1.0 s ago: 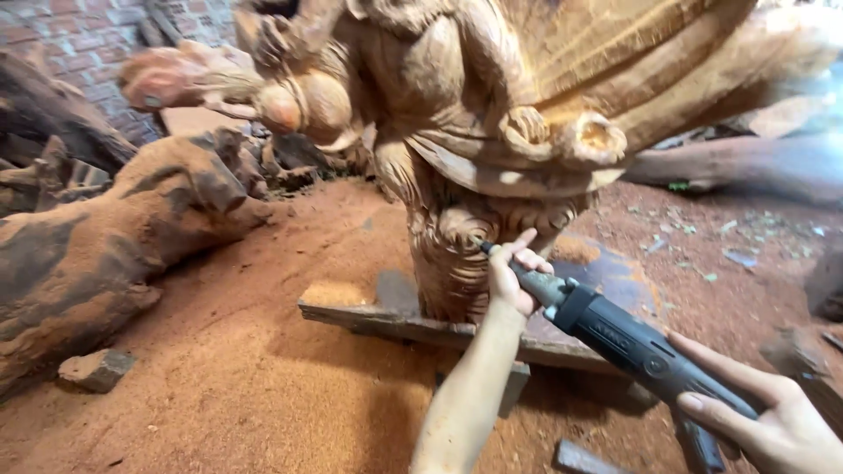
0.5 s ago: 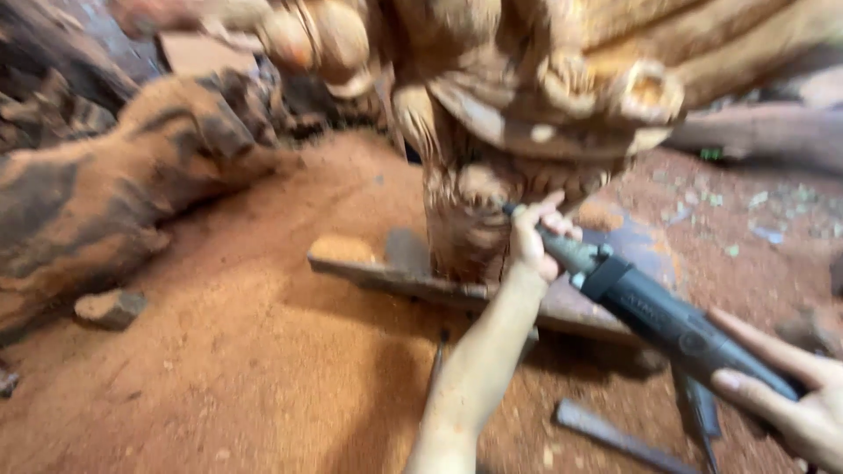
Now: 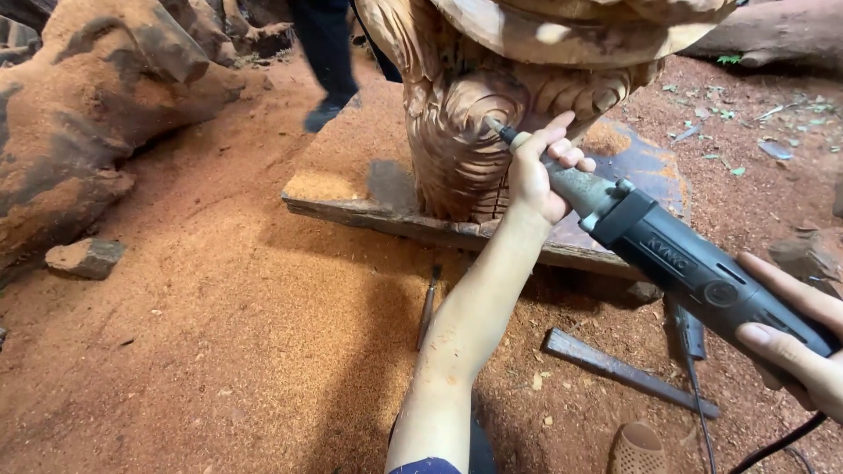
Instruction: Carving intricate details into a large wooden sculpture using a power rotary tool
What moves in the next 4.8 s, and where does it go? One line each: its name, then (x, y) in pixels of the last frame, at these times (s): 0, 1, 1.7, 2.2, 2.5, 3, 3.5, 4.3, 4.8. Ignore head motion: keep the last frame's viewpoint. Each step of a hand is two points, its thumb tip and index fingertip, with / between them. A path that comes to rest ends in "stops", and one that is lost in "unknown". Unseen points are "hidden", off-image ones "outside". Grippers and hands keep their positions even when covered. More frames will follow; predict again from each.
black and silver rotary grinder: (651, 238) (658, 243) (635, 265) (613, 278) (601, 278) (615, 285) (595, 272) (638, 325) (622, 327)
left hand: (563, 131)/(572, 112) (571, 130)/(576, 114) (575, 144)/(573, 135) (572, 152)/(556, 164) (568, 158)/(550, 171) (567, 170)/(563, 158) (550, 154)/(549, 136) (601, 192)/(621, 183) (609, 209)/(614, 203)
right hand: (746, 330)/(743, 253) (748, 332)/(745, 259) (699, 357)/(707, 297) (662, 366)/(670, 306) (648, 371)/(658, 314) (672, 382)/(679, 317) (647, 374)/(665, 308) (679, 420)/(688, 358) (655, 426)/(661, 359)

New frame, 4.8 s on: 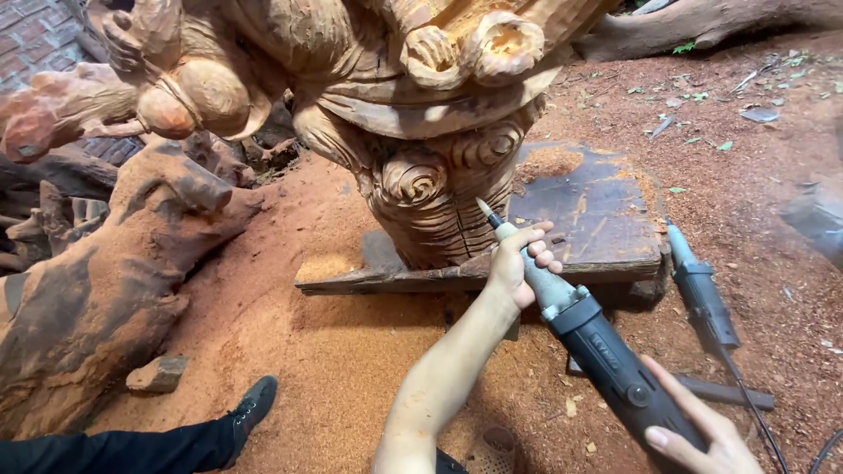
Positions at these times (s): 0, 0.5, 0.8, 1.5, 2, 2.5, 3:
black and silver rotary grinder: (590, 337) (567, 338) (529, 326) (555, 317) (526, 302) (507, 295) (519, 298)
left hand: (545, 233)/(550, 226) (545, 236)/(549, 230) (516, 221)/(526, 230) (496, 229)/(499, 216) (454, 213)/(459, 221) (441, 221)/(455, 201) (447, 221)/(455, 199)
right hand: (648, 430)/(644, 360) (600, 430)/(577, 380) (541, 399)/(542, 370) (590, 388)/(585, 331) (588, 399)/(574, 303) (559, 389)/(546, 300) (575, 389)/(558, 298)

